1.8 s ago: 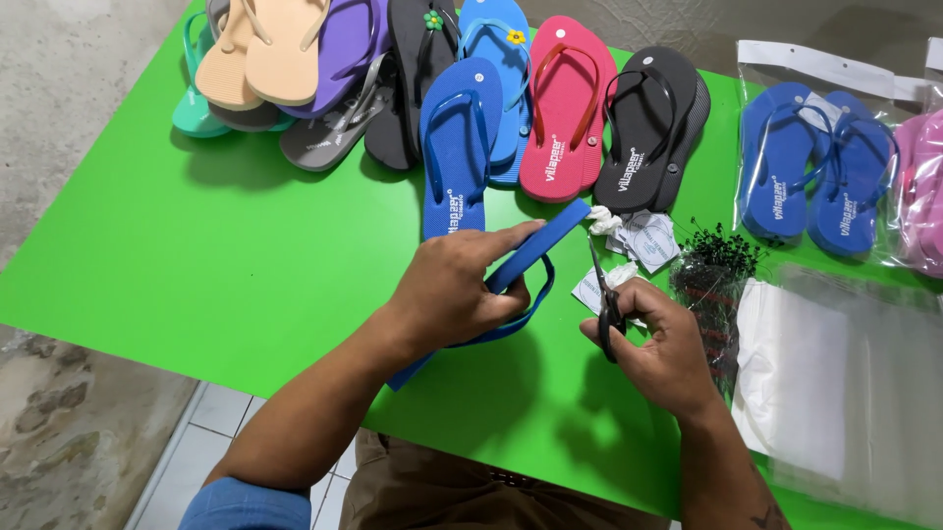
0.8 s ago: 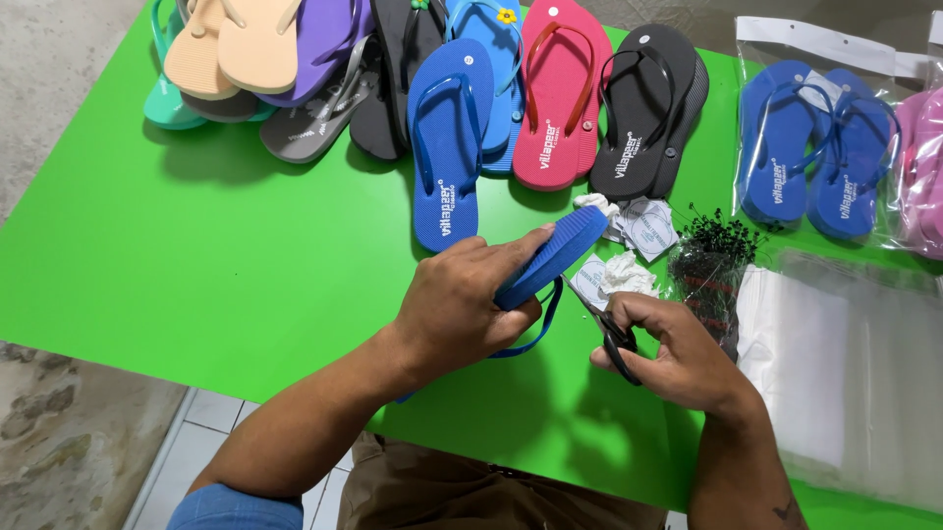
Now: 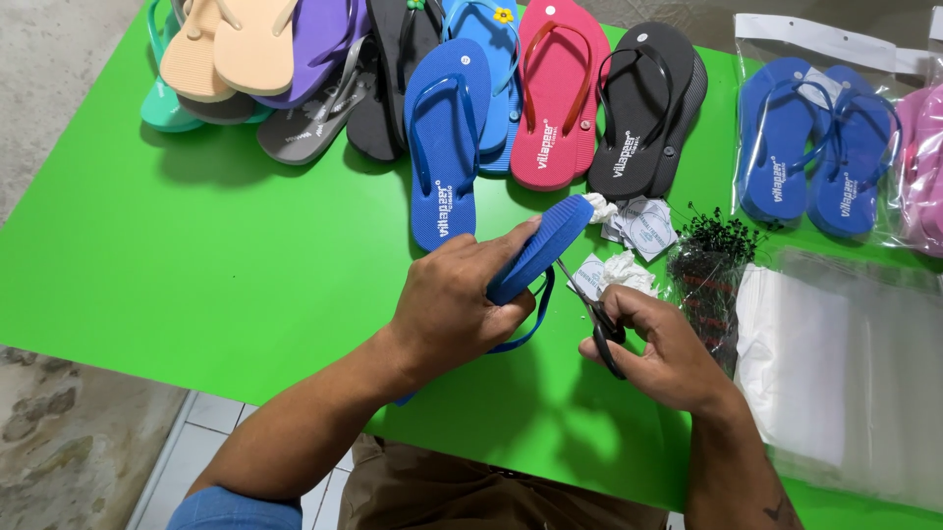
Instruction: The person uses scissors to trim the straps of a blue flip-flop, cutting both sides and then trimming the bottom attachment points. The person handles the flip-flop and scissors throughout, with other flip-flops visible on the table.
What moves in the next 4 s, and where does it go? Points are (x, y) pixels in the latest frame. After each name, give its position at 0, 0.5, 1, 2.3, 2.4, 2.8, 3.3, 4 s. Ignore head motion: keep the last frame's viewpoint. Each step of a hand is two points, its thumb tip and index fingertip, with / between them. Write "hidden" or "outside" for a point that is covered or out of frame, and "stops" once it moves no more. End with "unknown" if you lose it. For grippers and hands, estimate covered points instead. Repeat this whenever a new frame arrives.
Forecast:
blue flip-flop: (504, 286) (504, 286) (500, 280) (498, 276) (496, 271) (504, 241) (568, 356) (547, 350)
black-handled scissors: (592, 311) (590, 315) (589, 308) (555, 316) (549, 319) (627, 300) (708, 263) (714, 259)
left hand: (522, 281)/(537, 222) (521, 282)/(536, 221) (513, 275)/(526, 210) (509, 272)/(517, 206) (505, 268)/(513, 200) (498, 214)/(500, 193) (553, 257)/(573, 270) (579, 266)/(575, 320)
right hand: (583, 343)/(608, 341) (574, 345)/(604, 348) (581, 340)/(607, 346) (543, 335)/(562, 347) (547, 343)/(567, 351) (603, 315)/(620, 331) (668, 289)/(644, 270) (647, 274)/(678, 266)

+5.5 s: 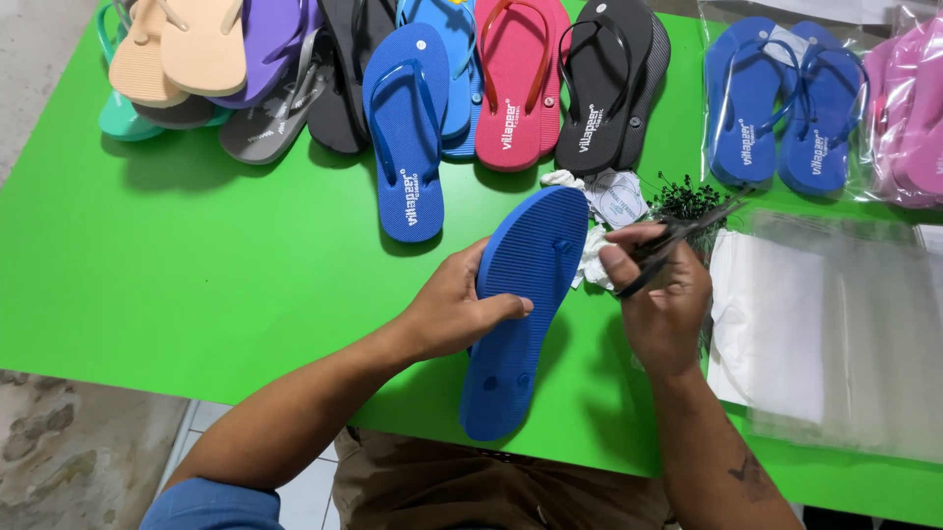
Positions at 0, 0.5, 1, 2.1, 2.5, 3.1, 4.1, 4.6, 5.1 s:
blue flip-flop: (520, 306) (515, 308) (516, 308) (495, 323) (491, 322) (472, 329) stops
black-handled scissors: (670, 240) (618, 258) (672, 245) (620, 244) (594, 246) (619, 289) (596, 318) (605, 316) (596, 318)
left hand: (531, 309)/(529, 277) (543, 311)/(543, 260) (535, 264)/(525, 258) (533, 242)/(529, 242) (523, 238)/(527, 242) (516, 273)/(527, 258) (522, 291)/(535, 268) stops
right hand: (600, 245)/(610, 238) (565, 259)/(583, 246) (600, 243)/(599, 243) (562, 268)/(573, 273) (563, 266)/(571, 291) (607, 338)/(657, 313) (620, 358)/(653, 339) (625, 358)/(664, 337) (619, 357)/(654, 340)

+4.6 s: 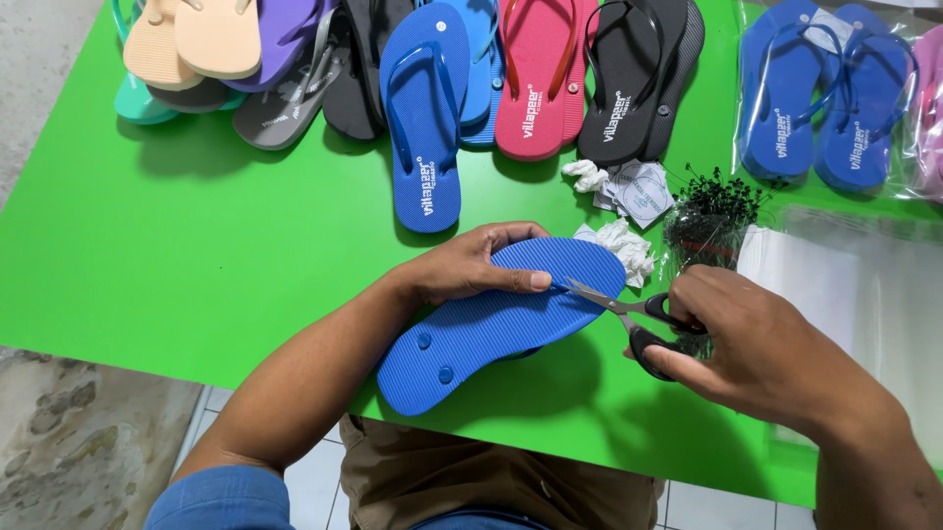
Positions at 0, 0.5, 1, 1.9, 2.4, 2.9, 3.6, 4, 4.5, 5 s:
blue flip-flop: (497, 322) (497, 324) (496, 321) (563, 265) (648, 287) (647, 269) (654, 278) (649, 292) (636, 176) (659, 143)
black-handled scissors: (628, 312) (618, 314) (636, 292) (715, 293) (856, 234) (844, 185) (637, 326) (627, 322) (632, 312) (608, 331)
left hand: (545, 280)/(558, 260) (545, 283)/(557, 262) (546, 269)/(551, 255) (502, 225)/(475, 173) (542, 254)/(557, 244) (535, 247)/(560, 238) (542, 262)/(572, 234) (547, 267)/(577, 245) (548, 260)/(540, 174) (544, 290)/(537, 238)
right hand: (647, 357)/(689, 336) (641, 355)/(679, 338) (645, 334)/(701, 329) (658, 324)/(692, 289) (772, 247)/(846, 231) (781, 199)/(833, 210) (653, 376)/(715, 357) (658, 367)/(704, 342) (632, 360)/(679, 358) (602, 384)/(659, 373)

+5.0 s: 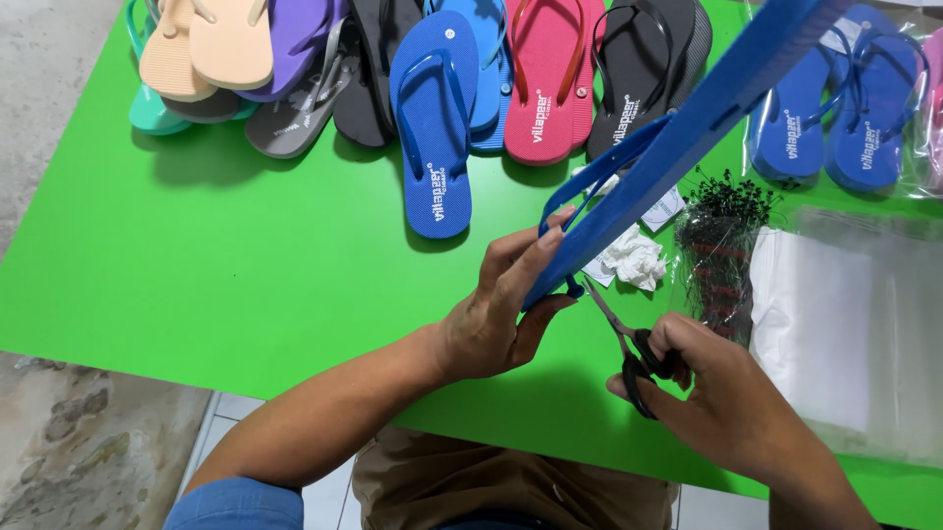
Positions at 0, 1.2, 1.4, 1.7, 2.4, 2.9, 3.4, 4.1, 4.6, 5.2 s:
blue flip-flop: (675, 147) (666, 210) (673, 230) (673, 231) (614, 221) (590, 215) (571, 224) (529, 297) (525, 312) (541, 310)
black-handled scissors: (622, 334) (839, 208) (835, 190) (828, 208) (823, 246) (781, 266) (780, 273) (684, 260) (666, 267) (643, 281)
left hand: (560, 294)/(554, 242) (559, 264)/(561, 188) (564, 266)/(583, 211) (569, 274)/(574, 221) (512, 216)/(527, 212) (493, 177)/(484, 152) (487, 180)/(478, 157) (518, 206)/(506, 190) (524, 213)/(511, 206) (538, 237)/(544, 190)
right hand: (616, 387)/(674, 376) (818, 203)/(785, 217) (761, 198)/(776, 173) (755, 216)/(767, 186) (725, 257)/(721, 206) (678, 267)/(693, 220) (661, 284)/(679, 235) (624, 277)/(635, 281) (618, 283)/(638, 284) (593, 305)/(609, 297)

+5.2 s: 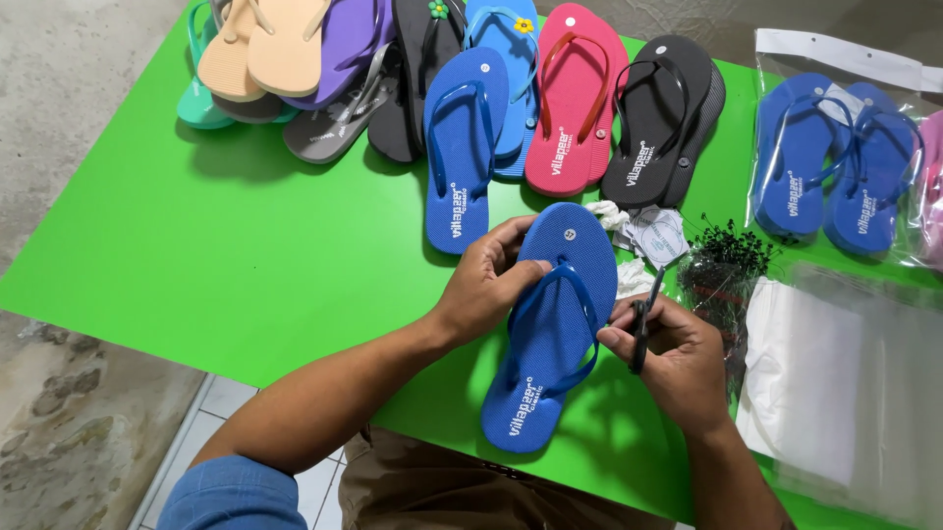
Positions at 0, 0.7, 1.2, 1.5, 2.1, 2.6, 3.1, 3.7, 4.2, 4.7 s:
blue flip-flop: (551, 327) (556, 314) (553, 300) (548, 299) (564, 315) (572, 321) (582, 327) stops
blue flip-flop: (463, 149) (463, 149) (463, 149) (463, 149) (463, 149) (463, 149) (466, 147) (616, 170) (608, 209) (590, 216)
black-handled scissors: (647, 312) (661, 290) (645, 298) (637, 299) (641, 242) (637, 230) (709, 193) (786, 162) (760, 157) (720, 167)
left hand: (553, 260)/(562, 217) (571, 283)/(577, 222) (568, 279)/(564, 210) (566, 278)/(561, 209) (578, 291)/(576, 254) (400, 144)/(388, 133) (465, 186)/(424, 149) (550, 260)/(536, 217) (543, 249)/(547, 205) (536, 233)/(539, 193)
right hand: (598, 331)/(613, 325) (648, 336)/(713, 328) (634, 353)/(693, 330) (628, 352)/(687, 329) (611, 282)/(648, 248) (612, 265)/(633, 230) (654, 220)/(680, 198) (685, 183)/(683, 187) (675, 180)/(673, 185) (637, 192)/(637, 202)

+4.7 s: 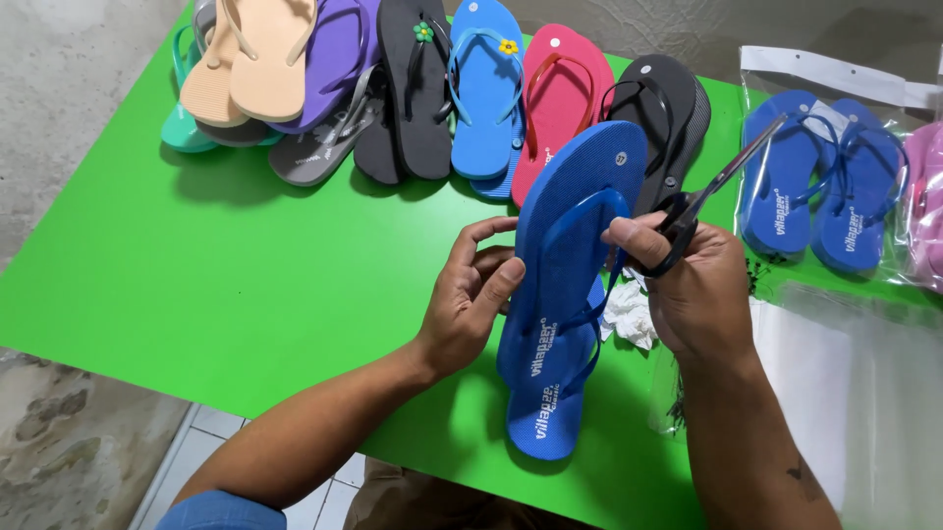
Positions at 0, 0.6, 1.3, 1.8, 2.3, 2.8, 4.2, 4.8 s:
blue flip-flop: (570, 247) (604, 240) (615, 217) (611, 222) (610, 295) (600, 279) (565, 210) (566, 203)
black-handled scissors: (700, 199) (756, 208) (808, 238) (887, 222) (747, 256) (647, 279) (659, 262) (648, 263)
left hand: (517, 263)/(520, 221) (617, 220)/(630, 199) (634, 222)/(629, 185) (631, 192)/(615, 186) (645, 213)/(642, 229) (625, 181)/(626, 200) (568, 220)/(570, 203) (564, 216)/(572, 195)
right hand: (618, 222)/(618, 232) (653, 238)/(668, 239) (671, 217)/(673, 231) (824, 197)/(723, 241) (625, 286)/(605, 304) (627, 280)/(587, 309) (636, 316)/(697, 295) (638, 311)/(695, 296)

